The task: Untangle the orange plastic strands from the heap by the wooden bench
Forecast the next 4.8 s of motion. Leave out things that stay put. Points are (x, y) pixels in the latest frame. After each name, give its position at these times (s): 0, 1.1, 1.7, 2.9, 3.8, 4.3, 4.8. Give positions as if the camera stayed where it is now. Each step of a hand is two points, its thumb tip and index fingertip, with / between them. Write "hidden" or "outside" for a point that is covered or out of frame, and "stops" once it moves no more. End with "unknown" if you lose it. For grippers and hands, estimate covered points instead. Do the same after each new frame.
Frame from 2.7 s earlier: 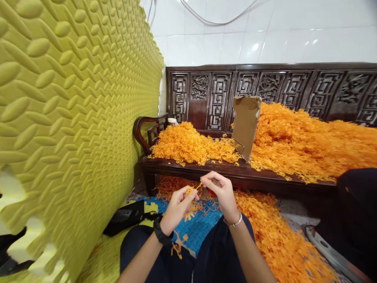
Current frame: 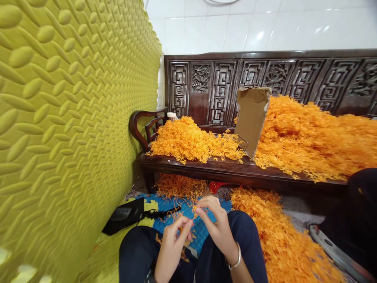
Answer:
branched orange plastic strand: (184, 232) (169, 248) (171, 214) (195, 245) (172, 224) (167, 216) (183, 234)
left hand: (193, 222)/(193, 233) (169, 231)/(171, 239) (168, 209)/(166, 195) (214, 233)/(217, 242) (175, 231)/(174, 205) (171, 210)/(166, 194) (180, 217)/(178, 211)
right hand: (198, 211)/(197, 213) (346, 174)/(347, 172) (189, 190)/(187, 188) (217, 215)/(219, 217) unknown

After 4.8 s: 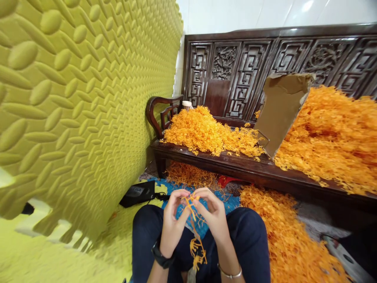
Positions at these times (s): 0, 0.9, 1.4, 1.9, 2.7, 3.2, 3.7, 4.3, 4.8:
branched orange plastic strand: (192, 220) (178, 227) (173, 205) (175, 200) (179, 196) (188, 208) (205, 227) (200, 238) (191, 233)
small orange plastic sprig: hidden hidden hidden hidden hidden (201, 197) (209, 199) (313, 182) hidden
left hand: (190, 204)/(189, 198) (185, 210)/(186, 215) (175, 201)/(170, 182) (176, 190)/(166, 168) (177, 182)/(154, 164) (177, 195)/(173, 179) (208, 215)/(203, 215) (193, 217)/(194, 230) (178, 194)/(181, 197)
right hand: (194, 201)/(194, 201) (362, 192)/(346, 187) (207, 141)/(212, 137) (195, 195)/(193, 187) (198, 209)/(196, 201) (204, 201)/(203, 200) (211, 203)/(210, 203) (305, 178)/(318, 185) (207, 142)/(209, 141)

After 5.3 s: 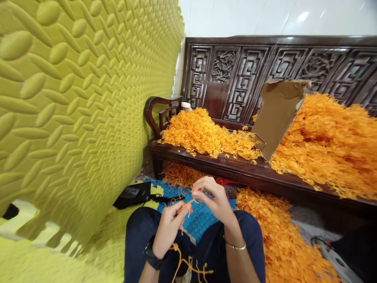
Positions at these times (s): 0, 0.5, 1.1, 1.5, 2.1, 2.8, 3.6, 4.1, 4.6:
branched orange plastic strand: (186, 236) (209, 222) (194, 232) (186, 185) (199, 177) (196, 212) (212, 209) (234, 218) hidden
small orange plastic sprig: hidden (225, 197) (225, 111) hidden hidden hidden hidden hidden hidden
left hand: (191, 205)/(191, 215) (205, 226)/(198, 250) (174, 197)/(177, 195) (176, 168)/(176, 165) (175, 176)/(176, 160) (180, 185)/(190, 172) (183, 198)/(184, 187) (155, 216)/(154, 209) (172, 218)/(171, 212)
right hand: (195, 193)/(194, 194) (234, 189)/(234, 194) (216, 122)/(226, 114) (194, 178)/(189, 176) (194, 181)/(194, 183) (200, 217)/(193, 218) (213, 209)/(210, 210) (227, 208)/(225, 206) (205, 176)/(203, 164)

